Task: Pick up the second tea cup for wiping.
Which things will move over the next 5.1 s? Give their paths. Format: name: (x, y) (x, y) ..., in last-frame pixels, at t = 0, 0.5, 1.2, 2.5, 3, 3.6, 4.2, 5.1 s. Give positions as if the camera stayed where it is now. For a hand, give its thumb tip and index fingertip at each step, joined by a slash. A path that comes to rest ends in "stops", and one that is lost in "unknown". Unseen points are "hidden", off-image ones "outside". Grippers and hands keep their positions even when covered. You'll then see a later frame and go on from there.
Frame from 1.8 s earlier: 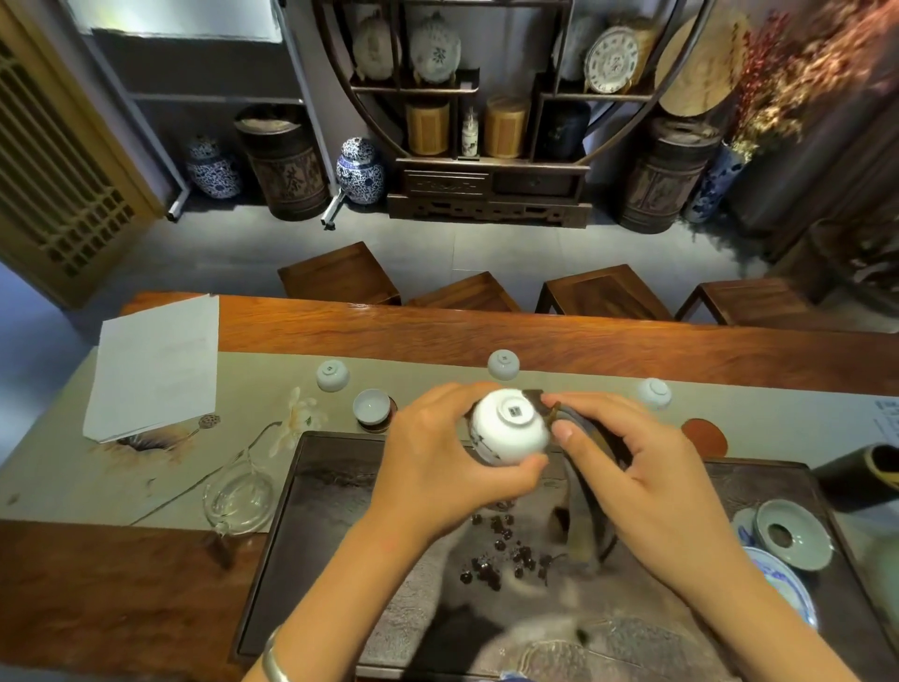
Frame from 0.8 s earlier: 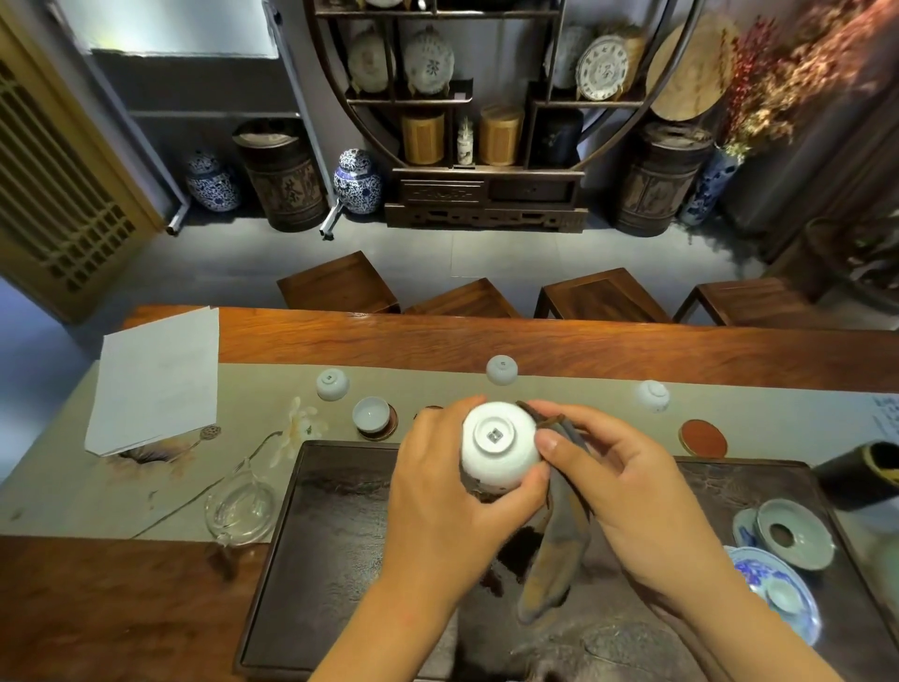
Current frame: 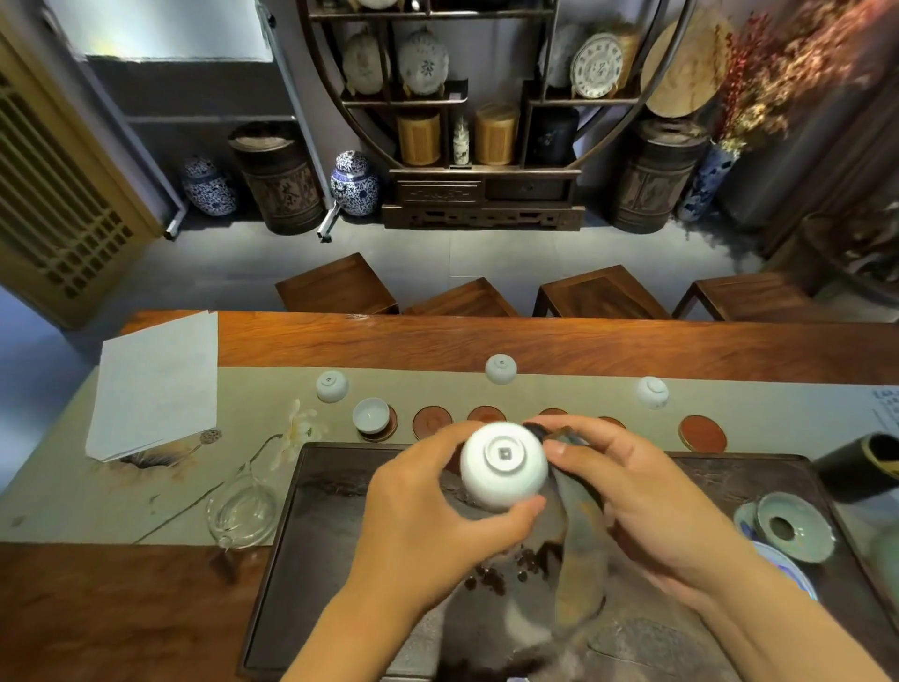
small white porcelain tea cup: (503, 465) (521, 473) (511, 452) (510, 457) (510, 476) (532, 495) (551, 491) (572, 532)
grey-brown tea cloth: (577, 541) (599, 542) (583, 540) (579, 554) (593, 557) (600, 591) (611, 574) (680, 595)
left hand: (543, 512)/(516, 434) (553, 535)/(515, 422) (544, 506)/(507, 415) (541, 502)/(505, 432) (547, 514)/(516, 433) (567, 535)/(542, 446) (586, 531)/(564, 443) (598, 576)/(584, 457)
right hand: (545, 452)/(521, 429) (558, 446)/(521, 432) (562, 449)/(534, 412) (552, 475)/(540, 422) (562, 475)/(564, 457) (587, 462)/(572, 456) (601, 443)/(610, 452) (580, 440)/(581, 461)

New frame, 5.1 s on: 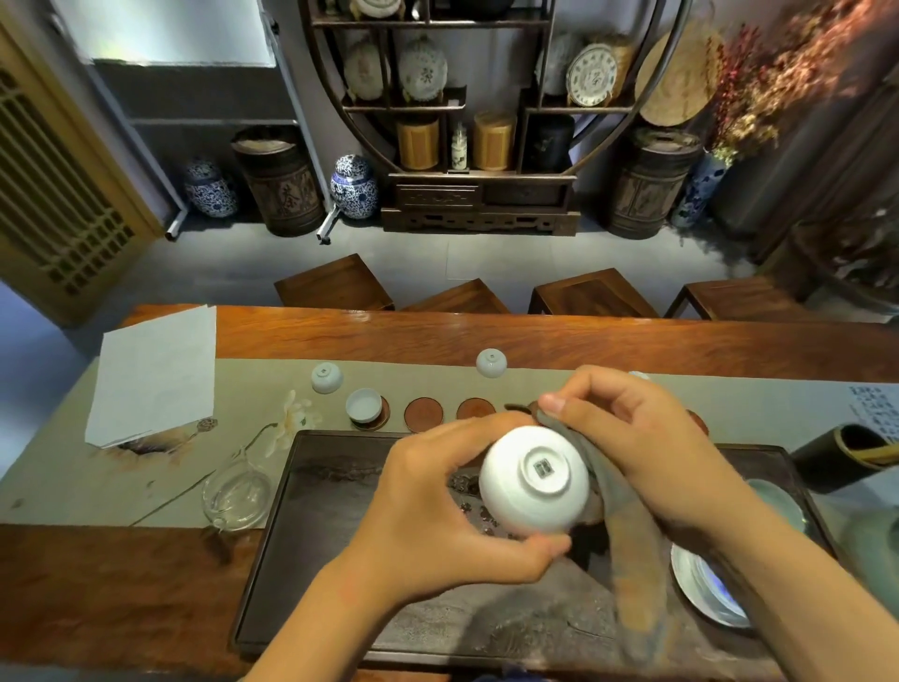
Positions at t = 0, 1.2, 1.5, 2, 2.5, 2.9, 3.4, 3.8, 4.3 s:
small white porcelain tea cup: (534, 481) (490, 466) (485, 495) (510, 524) (510, 508) (537, 553) (541, 467) (562, 473) (469, 423)
grey-brown tea cloth: (628, 534) (575, 557) (557, 520) (585, 571) (556, 523) (610, 581) (607, 571) (621, 551) (614, 493)
left hand: (556, 520)/(546, 414) (537, 493)/(525, 441) (545, 515)/(517, 478) (556, 544)/(530, 496) (564, 552)/(537, 498) (565, 574)/(543, 513) (576, 500)/(554, 408) (582, 520)/(565, 425) (498, 474)/(486, 419)
right hand: (542, 399)/(546, 422) (530, 461)/(545, 473) (498, 482)/(505, 479) (506, 487)/(524, 486) (523, 543)/(533, 534) (519, 501)/(541, 496) (589, 440)/(572, 458) (586, 430)/(575, 444) (583, 400)/(580, 409)

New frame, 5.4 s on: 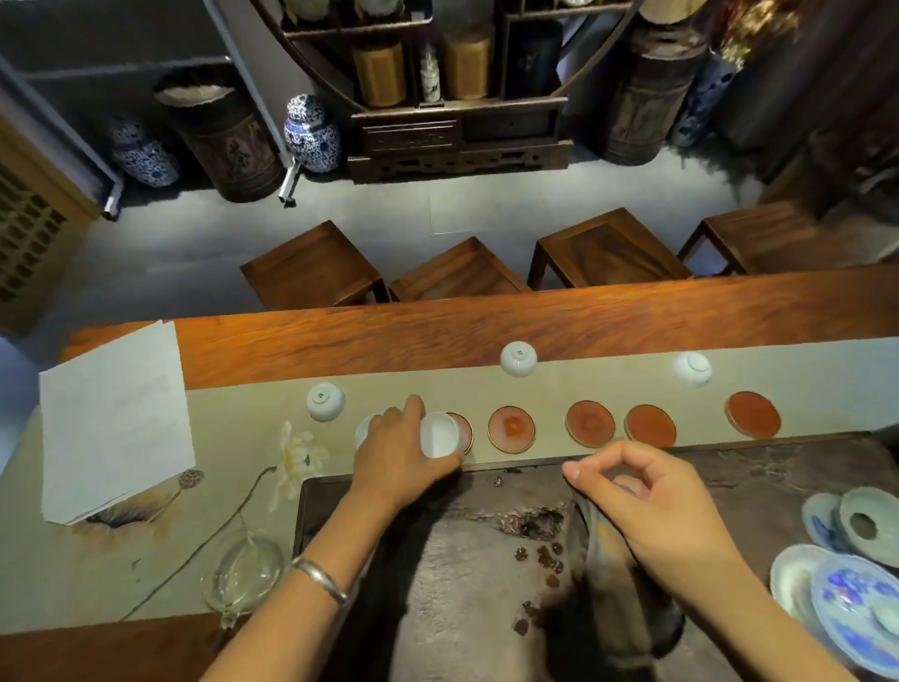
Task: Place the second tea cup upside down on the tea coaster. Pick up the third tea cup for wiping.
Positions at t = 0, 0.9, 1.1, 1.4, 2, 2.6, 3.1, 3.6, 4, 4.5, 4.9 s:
grey-brown tea cloth: (618, 577) (598, 529) (601, 531) (602, 532) (581, 537) (576, 539) (675, 572) (871, 561) (813, 470) (676, 380) (664, 373)
left hand: (464, 450)/(422, 425) (473, 449)/(439, 412) (475, 450)/(440, 410) (413, 433)/(380, 399) (391, 455)/(364, 425) (548, 535)/(543, 471) (649, 542)/(665, 536) (641, 496)/(687, 478) (539, 415)/(528, 405) (543, 374)/(505, 348) (542, 369)/(505, 344)
right hand: (563, 469)/(576, 485) (562, 432)/(569, 443) (562, 434)/(571, 447) (564, 433)/(572, 448) (538, 441)/(548, 456) (541, 445)/(549, 452) (646, 545)/(646, 466) (833, 499)/(815, 480) (804, 439)/(761, 425) (654, 366)/(646, 361) (640, 355)/(633, 350)

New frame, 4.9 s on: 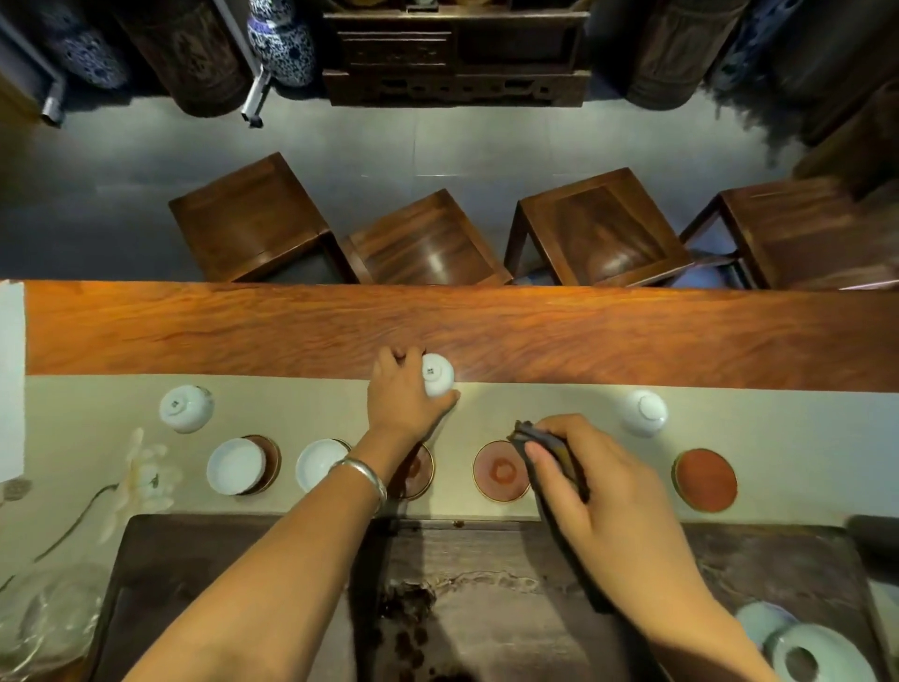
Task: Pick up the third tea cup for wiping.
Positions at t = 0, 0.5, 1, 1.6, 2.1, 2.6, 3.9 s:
small white porcelain tea cup: (434, 374) (431, 377) (508, 516) outside outside outside outside
grey-brown tea cloth: (555, 485) (576, 514) outside outside hidden hidden hidden
left hand: (458, 393)/(420, 354) (452, 400)/(425, 367) (550, 576)/(523, 471) outside outside unknown
right hand: (527, 452)/(524, 439) (560, 475)/(548, 458) (649, 590)/(616, 569) outside unknown

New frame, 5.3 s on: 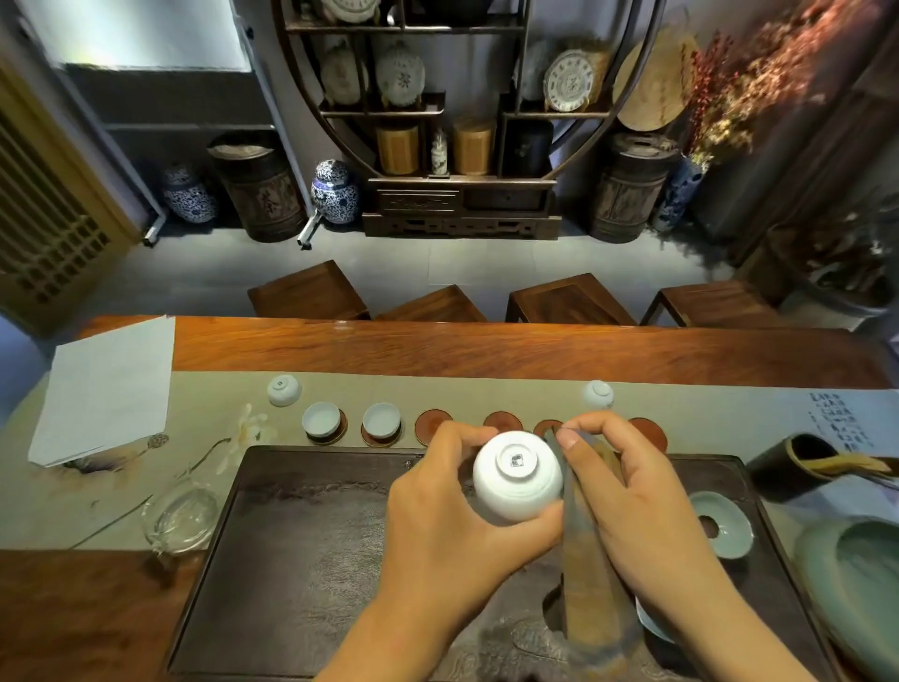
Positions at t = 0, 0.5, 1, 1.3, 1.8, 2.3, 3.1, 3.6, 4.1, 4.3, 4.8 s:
small white porcelain tea cup: (517, 475) (524, 459) (525, 458) (521, 444) (558, 453) (548, 444) (516, 456) (523, 444) (538, 445) (535, 469) (542, 470)
grey-brown tea cloth: (593, 562) (582, 551) (576, 554) (576, 547) (615, 534) (604, 542) (558, 554) (558, 547) (559, 548) (574, 558) (592, 557)
left hand: (565, 515)/(514, 447) (566, 517)/(520, 418) (571, 517)/(519, 433) (561, 487)/(533, 414) (571, 502)/(544, 425) (573, 509)/(522, 407) (568, 495)/(530, 420) (568, 485)/(539, 415) (571, 485)/(538, 415) (578, 512)/(525, 437) (587, 530)/(558, 433)
right hand: (559, 430)/(552, 446) (560, 408)/(546, 420) (578, 412)/(555, 414) (574, 417)/(543, 414) (591, 404)/(557, 401) (596, 409)/(557, 393) (562, 433)/(535, 419) (570, 428)/(545, 417) (591, 429)/(551, 416) (579, 431)/(541, 425) (567, 421)/(530, 432)

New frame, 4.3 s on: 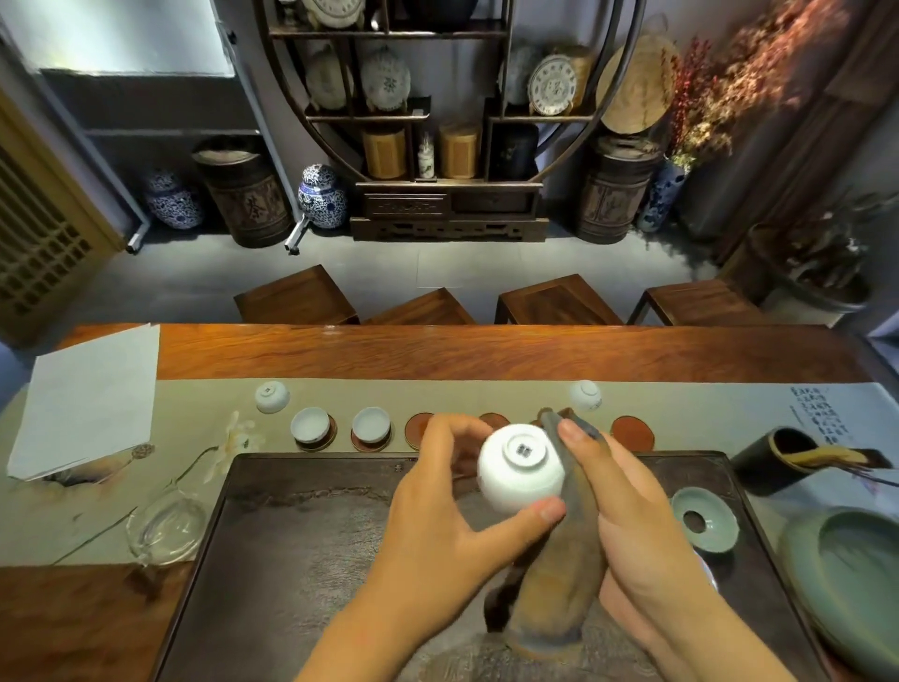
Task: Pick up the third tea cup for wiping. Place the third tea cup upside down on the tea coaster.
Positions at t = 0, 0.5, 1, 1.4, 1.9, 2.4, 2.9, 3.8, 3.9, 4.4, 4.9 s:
small white porcelain tea cup: (520, 468) (526, 470) (523, 469) (528, 454) (534, 455) (535, 446) (527, 486) (464, 472) (460, 459) (438, 412) (433, 415)
grey-brown tea cloth: (559, 555) (577, 554) (568, 552) (568, 533) (573, 538) (562, 533) (569, 549) (565, 495) (550, 487) (529, 425) (537, 421)
left hand: (562, 510)/(509, 438) (571, 527)/(541, 432) (569, 524)/(539, 417) (573, 505)/(543, 421) (580, 508)/(557, 420) (582, 494)/(554, 418) (562, 533)/(532, 449) (494, 505)/(461, 441) (484, 488)/(454, 421) (456, 424)/(439, 394) (443, 432)/(429, 401)
right hand: (562, 430)/(526, 425) (551, 420)/(515, 432) (551, 418)/(516, 423) (569, 423)/(546, 422) (574, 417)/(548, 419) (579, 418)/(549, 417) (545, 438)/(543, 432) (523, 422)/(533, 416) (511, 413)/(521, 409) (507, 365)/(513, 362) (519, 368)/(526, 370)

